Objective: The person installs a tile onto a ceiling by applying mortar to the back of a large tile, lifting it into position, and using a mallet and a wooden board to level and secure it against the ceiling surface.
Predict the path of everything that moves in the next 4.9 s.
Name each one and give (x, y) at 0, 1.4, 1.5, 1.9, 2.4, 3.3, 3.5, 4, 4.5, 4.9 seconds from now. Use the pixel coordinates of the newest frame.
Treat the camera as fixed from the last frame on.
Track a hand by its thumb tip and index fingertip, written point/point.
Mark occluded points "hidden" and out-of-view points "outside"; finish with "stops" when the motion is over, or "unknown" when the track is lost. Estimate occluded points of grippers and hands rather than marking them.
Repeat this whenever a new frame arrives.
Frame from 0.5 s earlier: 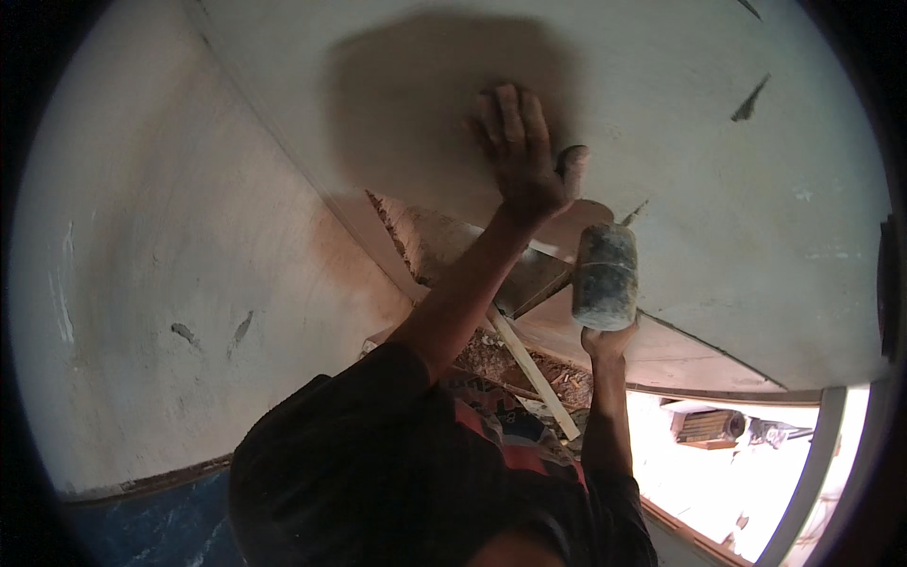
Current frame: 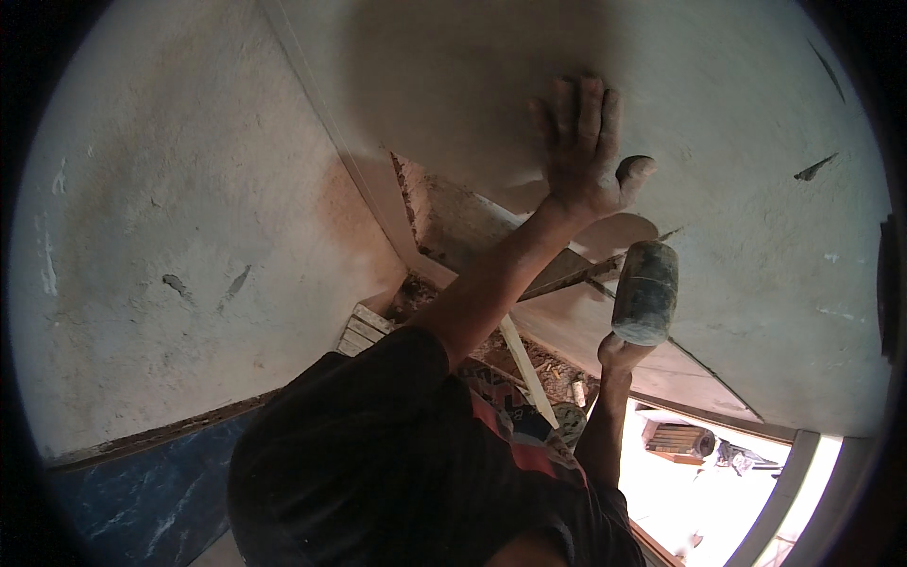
rubber mallet with wooden handle: (643, 298) (700, 177) (698, 206) (670, 204) (714, 200) (614, 274) (645, 255) (654, 267) (647, 268) (650, 303)
left hand: (651, 166)/(607, 92) (627, 155)/(580, 82) (630, 156)/(581, 82) (613, 141)/(580, 88) (624, 146)/(572, 78) (638, 135)/(620, 105) (640, 127)/(600, 76) (582, 229)/(583, 200) (574, 234)/(587, 203) (577, 225)/(589, 195)
right hand: (616, 319)/(628, 301) (672, 224)/(715, 207) (676, 227)/(718, 210) (676, 225)/(712, 218) (684, 245)/(700, 231) (557, 262)/(572, 248) (576, 262)/(593, 249) (618, 243)/(629, 237) (610, 251)/(627, 239) (632, 306)/(645, 283)

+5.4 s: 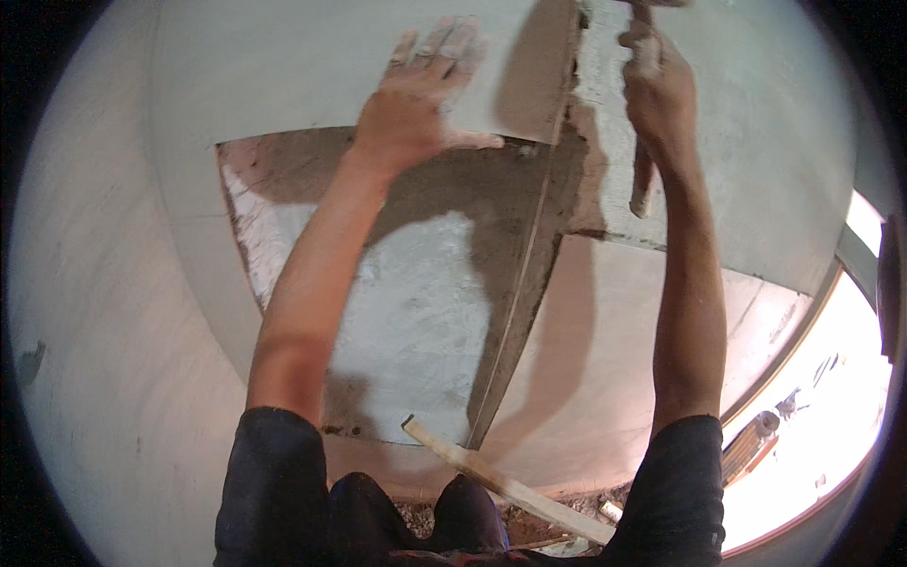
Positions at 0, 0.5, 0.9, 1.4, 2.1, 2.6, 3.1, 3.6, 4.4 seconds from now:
rubber mallet with wooden handle: (643, 43) (655, 138) (615, 148) (600, 130) (615, 119) (585, 174) (259, 247) (198, 198) (196, 175)
left hand: (498, 150)/(489, 43) (509, 149)/(493, 47) (510, 146)/(497, 44) (504, 144)/(497, 43) (504, 128)/(495, 43) (511, 143)/(499, 41) (517, 148)/(504, 42) (518, 139)/(507, 36) (517, 139)/(507, 36)
right hand: (633, 42)/(626, 38) (650, 159)/(624, 163) (598, 173)/(585, 174) (532, 138)/(546, 134) (536, 128)/(554, 117) (523, 202)/(535, 190) (279, 285)/(279, 252) (213, 220)/(229, 206) (213, 205)/(225, 185)

